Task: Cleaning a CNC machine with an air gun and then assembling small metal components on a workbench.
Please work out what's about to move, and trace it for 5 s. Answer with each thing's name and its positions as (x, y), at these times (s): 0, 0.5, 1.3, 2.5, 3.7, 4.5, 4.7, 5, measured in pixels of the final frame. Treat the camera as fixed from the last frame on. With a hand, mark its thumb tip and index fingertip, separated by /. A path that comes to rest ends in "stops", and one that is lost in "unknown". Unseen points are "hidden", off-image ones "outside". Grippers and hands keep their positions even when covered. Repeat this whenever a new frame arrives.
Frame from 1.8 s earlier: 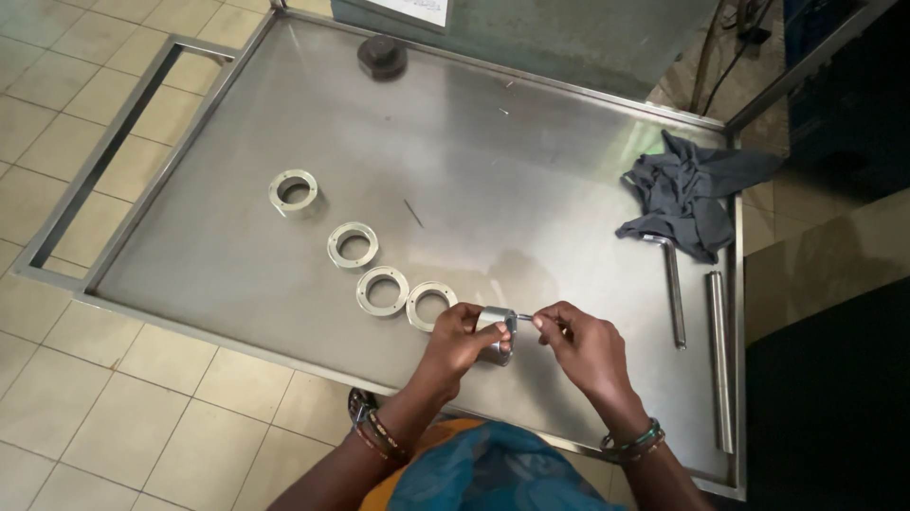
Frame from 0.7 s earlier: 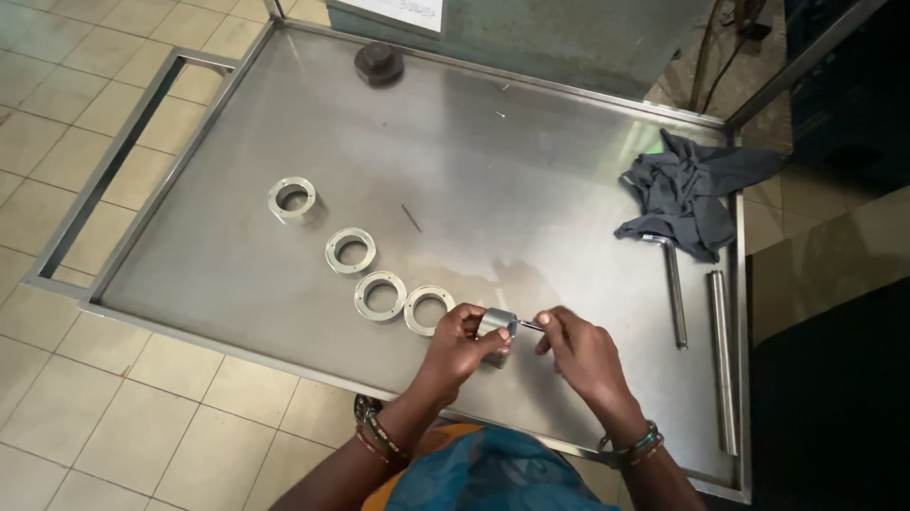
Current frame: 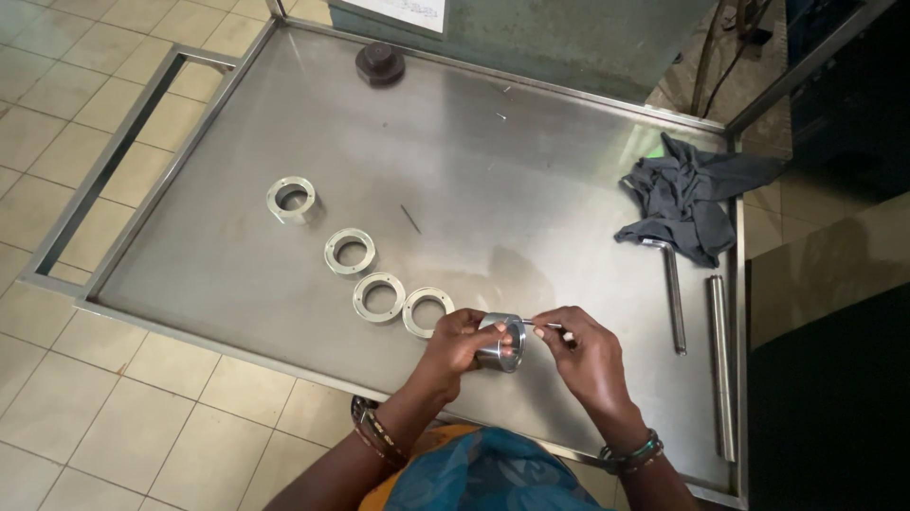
machined metal ring: (499, 342) (493, 335) (491, 329) (482, 327) (509, 351) stops
slim metal gauge tool: (545, 325) (550, 323) (529, 345) (523, 348) (523, 338) (515, 334) stops
left hand: (502, 325)/(498, 324) (493, 320)/(491, 316) (494, 315)/(489, 313) (486, 317)/(476, 309) (488, 323)/(504, 326) stops
right hand: (538, 330)/(538, 320) (548, 331)/(546, 321) (531, 349)/(530, 333) (529, 351)/(537, 342) (514, 347)/(520, 334) (500, 351)/(512, 332) (496, 349)/(509, 301) (492, 351)/(506, 308)

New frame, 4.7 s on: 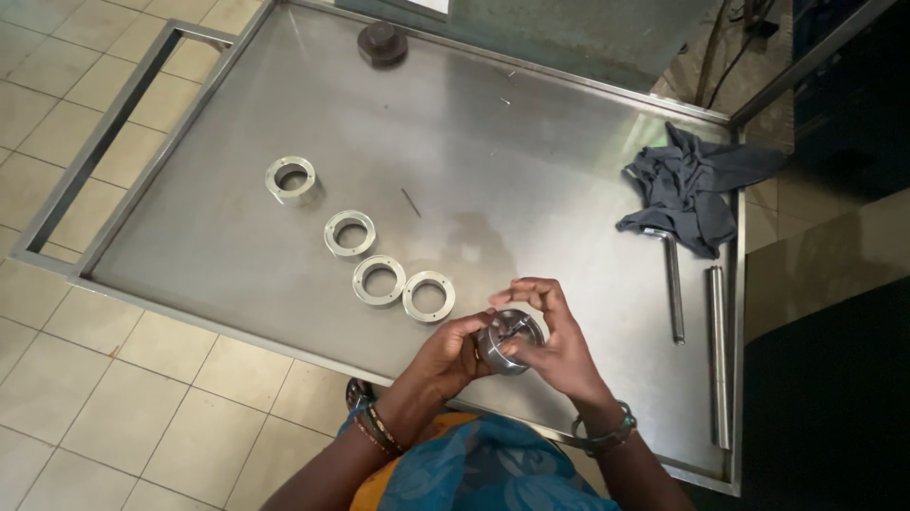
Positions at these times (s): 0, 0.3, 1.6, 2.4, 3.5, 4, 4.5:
machined metal ring: (510, 342) (512, 342) (505, 345) (495, 338) (533, 323) (497, 319) (491, 317)
slim metal gauge tool: (516, 326) (514, 325) (512, 325) (525, 334) (530, 375) (532, 345) (525, 336)
left hand: (487, 315)/(504, 316) (490, 314)/(502, 319) (486, 321)/(499, 315) (490, 314)/(501, 324) (531, 356)/(534, 320) (505, 314)/(490, 301) (498, 308)/(489, 298)
right hand: (500, 339)/(514, 292) (495, 342)/(510, 300) (497, 340)/(504, 309) (509, 350)/(518, 327) (534, 362)/(529, 389) (529, 353)/(522, 340) (537, 339)/(536, 339)

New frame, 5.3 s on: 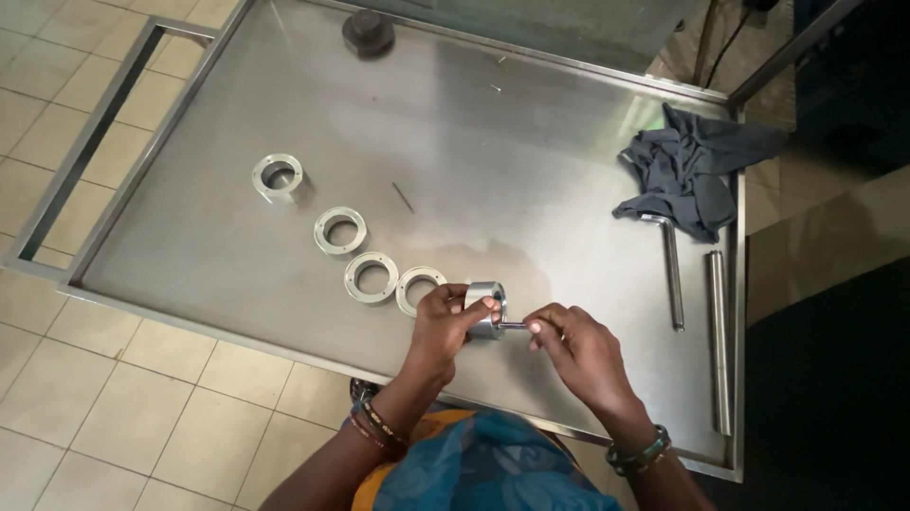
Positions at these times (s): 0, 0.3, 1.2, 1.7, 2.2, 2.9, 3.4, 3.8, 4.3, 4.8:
right hand: (534, 327)/(530, 328) (532, 329)/(532, 326) (518, 333)/(522, 327) (511, 339)/(518, 339) (509, 343)/(518, 333) (512, 339)/(519, 310) (523, 326)/(523, 324) (523, 335)/(520, 322) (529, 334)/(520, 322) (536, 324)/(534, 313)

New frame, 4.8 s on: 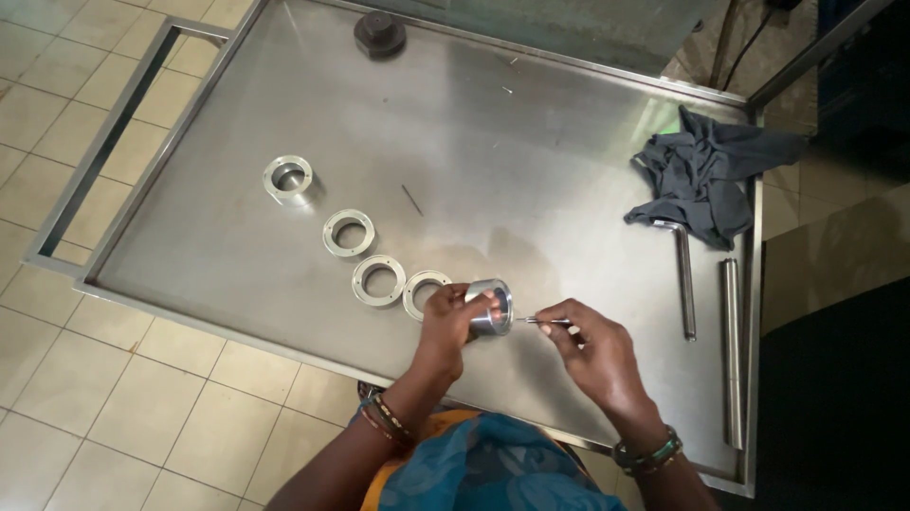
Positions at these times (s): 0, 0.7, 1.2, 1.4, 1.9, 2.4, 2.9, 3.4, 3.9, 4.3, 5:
machined metal ring: (489, 307) (491, 311) (489, 311) (490, 311) (486, 311) (497, 323) stops
left hand: (488, 293)/(481, 289) (485, 294)/(483, 292) (492, 299)/(481, 290) (491, 298)/(482, 289) (485, 296)/(479, 289) (475, 298)/(488, 300) stops
right hand: (542, 328)/(541, 316) (533, 327)/(544, 324) (542, 328)/(548, 308) (548, 322)/(557, 328) (546, 329)/(549, 319) (537, 319)/(534, 307) (536, 324)/(536, 314) (533, 336)/(549, 321) (518, 339)/(535, 307) (520, 331)/(530, 308) (526, 328)/(541, 316)

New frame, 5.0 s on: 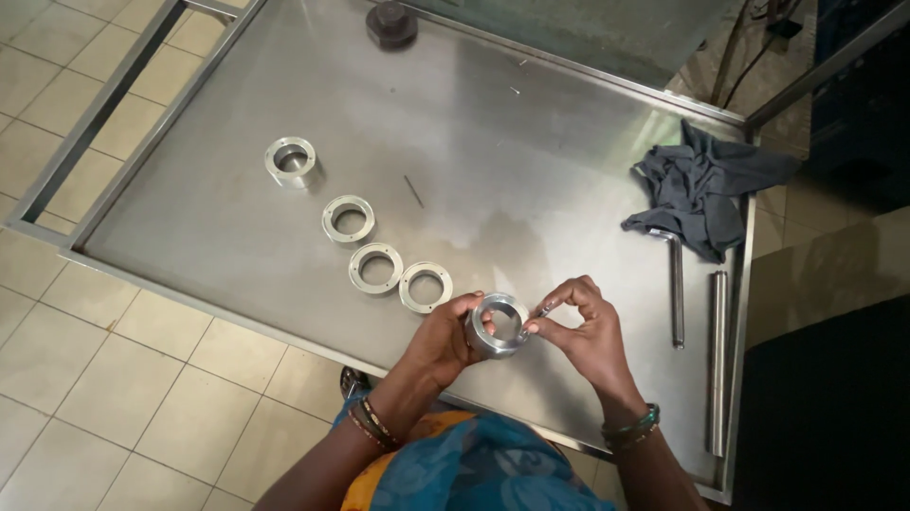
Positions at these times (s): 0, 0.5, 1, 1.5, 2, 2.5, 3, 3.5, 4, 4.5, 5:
machined metal ring: (498, 325) (497, 323) (490, 316) (483, 308) (483, 306) (485, 305) (498, 309) (508, 325) (470, 314) (457, 302) (448, 299)
slim metal gauge tool: (537, 317) (540, 316) (538, 320) (528, 320) (528, 319) (525, 322) (524, 330) (541, 360) (506, 327) (500, 318) (497, 316)
left hand: (476, 297)/(484, 299) (476, 296)/(484, 297) (476, 292)/(483, 298) (491, 302)/(479, 287) (495, 303)/(485, 291) (500, 306)/(487, 294) (512, 330)/(500, 302) (511, 362)/(511, 319) (476, 306)/(468, 292) (461, 295)/(454, 282) (454, 291)/(446, 279)
right hand: (528, 326)/(544, 315) (519, 329)/(534, 294) (528, 332)/(537, 313) (544, 322)/(548, 324) (534, 328)/(544, 319) (532, 329)/(540, 332) (531, 334)/(533, 345) (535, 339)/(527, 361) (504, 331)/(499, 326) (509, 321)/(509, 327) (499, 321)/(509, 307)

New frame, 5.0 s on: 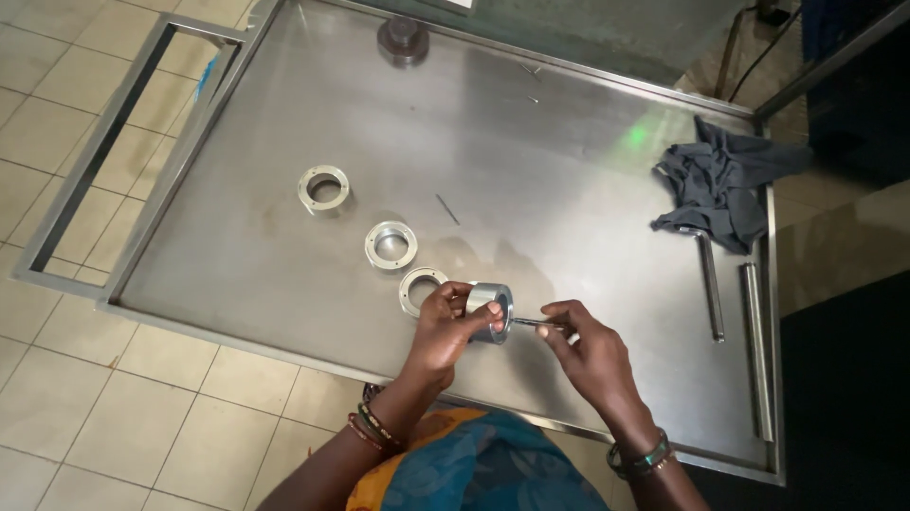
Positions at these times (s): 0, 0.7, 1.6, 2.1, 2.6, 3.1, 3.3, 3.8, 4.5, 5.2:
machined metal ring: (489, 312) (484, 312) (483, 309) (494, 305) (497, 304) (499, 304) (500, 304) (501, 303) (505, 303) (498, 312)
slim metal gauge tool: (537, 324) (531, 323) (529, 321) (523, 327) (522, 327) (523, 325) (528, 329) (525, 325) (527, 325) (572, 309)
left hand: (496, 305)/(484, 292) (486, 298)/(478, 289) (488, 298)/(480, 291) (503, 319)/(493, 300) (507, 320)/(495, 301) (510, 320)/(499, 300) (510, 318)/(501, 301) (513, 318)/(501, 299) (515, 317)/(504, 299) (491, 292)/(492, 292)
right hand: (541, 329)/(547, 314) (542, 332)/(541, 320) (533, 330)/(535, 318) (510, 331)/(530, 312) (521, 330)/(526, 325) (522, 328)/(524, 322) (522, 330)/(529, 323) (520, 323)/(522, 330) (528, 326)/(529, 323) (575, 306)/(583, 308)

